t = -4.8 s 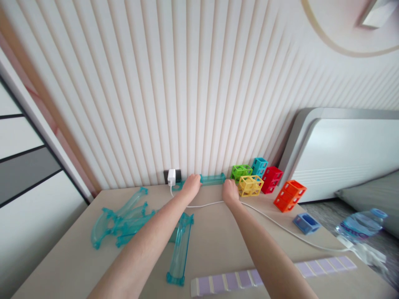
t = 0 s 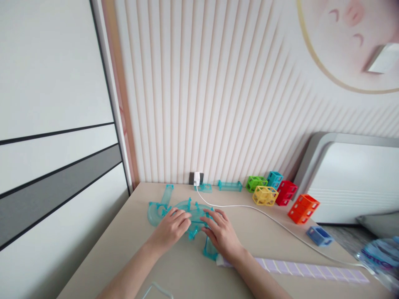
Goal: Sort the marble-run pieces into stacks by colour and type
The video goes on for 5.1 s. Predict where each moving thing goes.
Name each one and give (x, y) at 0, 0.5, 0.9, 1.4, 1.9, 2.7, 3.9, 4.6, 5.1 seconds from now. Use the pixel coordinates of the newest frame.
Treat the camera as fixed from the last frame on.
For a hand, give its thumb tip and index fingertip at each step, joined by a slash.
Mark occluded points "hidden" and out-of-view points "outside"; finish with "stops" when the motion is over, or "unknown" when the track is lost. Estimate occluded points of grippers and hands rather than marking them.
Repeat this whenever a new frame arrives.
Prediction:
teal straight track piece: (178, 208) (178, 213) (181, 210) (168, 211) (187, 226) (195, 221) (197, 216) (198, 217) (195, 213)
teal straight track piece: (196, 218) (206, 212) (208, 213) (218, 216) (212, 213) (205, 217) (201, 212) (199, 213) (196, 210)
left hand: (186, 221)/(188, 227) (176, 217)/(181, 219) (176, 215)/(182, 219) (172, 211)/(170, 206) (182, 210)/(185, 211) (192, 224)/(188, 213) (174, 207)/(179, 196) (178, 212)/(182, 200) (174, 208)/(180, 199)
right hand: (204, 226)/(201, 219) (219, 212)/(214, 212) (223, 209)/(222, 217) (234, 203)/(235, 218) (227, 204)/(225, 216) (219, 208)/(213, 210) (211, 218)/(212, 215) (209, 223)/(209, 210) (211, 220)/(208, 211)

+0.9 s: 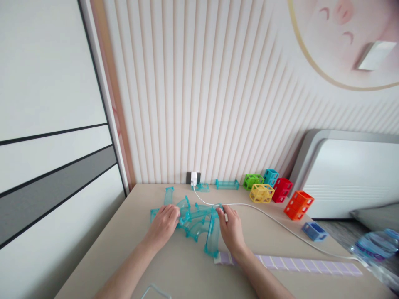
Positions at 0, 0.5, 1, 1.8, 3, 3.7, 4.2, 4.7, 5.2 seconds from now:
teal straight track piece: (178, 210) (164, 212) (182, 225) (189, 220) (192, 215) (193, 216) (190, 213) (195, 213) (200, 211)
teal straight track piece: (204, 213) (215, 215) (209, 212) (202, 216) (197, 212) (195, 213) (192, 210) (196, 210) (198, 208)
left hand: (172, 216)/(178, 219) (168, 212)/(166, 207) (178, 211)/(181, 212) (189, 224)/(185, 214) (170, 208)/(176, 197) (174, 213)/(178, 200) (170, 209)/(176, 200) (177, 211)/(181, 201) (178, 212)/(179, 203)
right hand: (219, 208)/(219, 216) (231, 202)/(231, 216) (223, 203)/(222, 214) (216, 207)/(210, 209) (208, 218)/(209, 214) (205, 223)/(206, 210) (208, 220)/(205, 211) (213, 217)/(211, 210) (215, 217)/(213, 208)

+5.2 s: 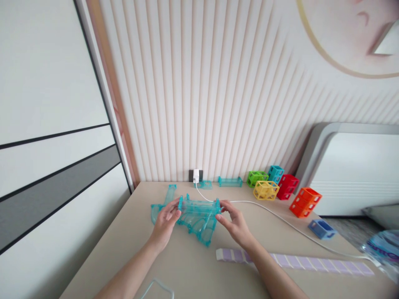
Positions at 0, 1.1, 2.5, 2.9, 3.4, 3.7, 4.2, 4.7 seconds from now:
teal straight track piece: (199, 208) (202, 210) (203, 206) (216, 189) (228, 177) stops
teal straight track piece: (199, 205) (202, 207) (203, 203) (216, 186) (228, 174) stops
left hand: (179, 210)/(181, 201) (184, 215)/(183, 204) (187, 215)/(185, 205) (202, 194)/(200, 187) (219, 175)/(217, 171) (222, 176)/(221, 172) (222, 179)/(221, 175) (221, 179)/(219, 176)
right hand: (216, 214)/(214, 205) (219, 215)/(217, 205) (221, 207)/(217, 206) (232, 191)/(229, 195) (239, 176)/(238, 178) (240, 178)/(242, 178) (240, 181)/(243, 181) (240, 181)/(243, 180)

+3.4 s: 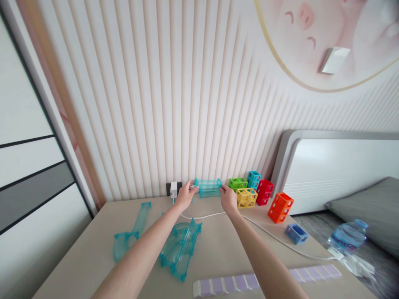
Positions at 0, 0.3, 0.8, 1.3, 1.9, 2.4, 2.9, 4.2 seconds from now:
left hand: (199, 187)/(197, 183) (202, 187)/(201, 183) (202, 190)/(202, 185) (202, 189)/(200, 187) (203, 196)/(200, 191) (203, 195)/(200, 190) (176, 200)/(182, 196) (159, 256)/(165, 259)
right hand: (219, 186)/(219, 188) (221, 187)/(223, 186) (221, 191)/(224, 189) (221, 190)/(224, 189) (219, 195)/(222, 194) unknown

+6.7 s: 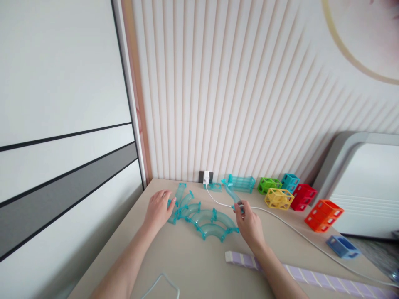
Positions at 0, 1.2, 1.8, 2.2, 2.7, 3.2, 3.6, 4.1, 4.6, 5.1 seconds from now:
teal wavy slope track piece: (233, 195) (228, 197) (229, 197) (229, 196) (216, 208) (211, 211) (208, 212) (208, 212) (206, 207) (205, 213)
teal wavy slope track piece: (179, 195) (177, 193) (177, 196) (181, 189) (199, 221) (205, 223) (204, 221) (206, 218) (206, 213) (204, 219)
left hand: (174, 199)/(174, 195) (171, 204)/(176, 198) (164, 205)/(171, 201) (169, 199)/(173, 196) (181, 215)/(192, 215) (184, 217)/(192, 213) (185, 215)/(191, 213) (188, 213)/(191, 208) (192, 218)/(194, 210) (198, 225)/(195, 218)
right hand: (236, 206)/(236, 208) (233, 207)/(233, 209) (233, 207)/(232, 208) (233, 207)/(232, 207) (229, 211)/(227, 205) (223, 215)/(221, 212) (221, 217)/(220, 214) (225, 217)/(222, 207) (224, 216)/(223, 207) (227, 219)/(225, 213)

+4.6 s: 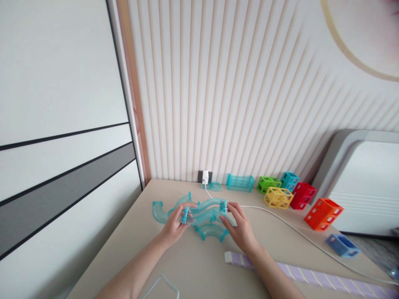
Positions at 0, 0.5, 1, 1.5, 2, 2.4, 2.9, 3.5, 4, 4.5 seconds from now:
teal wavy slope track piece: (205, 207) (204, 213) (207, 218) (207, 219) (207, 210) (207, 202) (220, 198) (242, 195) stops
teal wavy slope track piece: (204, 213) (203, 219) (206, 224) (207, 224) (207, 215) (206, 208) (220, 202) (242, 199) (242, 201) (242, 197)
left hand: (191, 219)/(193, 210) (197, 225)/(194, 219) (199, 231)/(196, 226) (200, 233)/(196, 227) (195, 214)/(191, 202) (190, 211)/(187, 203) (190, 210)/(191, 198) (193, 216)/(199, 215) (194, 218)/(199, 220) (194, 218)/(198, 221)
right hand: (223, 216)/(222, 207) (226, 219)/(224, 213) (222, 221)/(220, 217) (222, 221)/(220, 216) (225, 219)/(220, 214) (223, 213)/(220, 204) (238, 201)/(235, 197) (255, 198)/(257, 196) stops

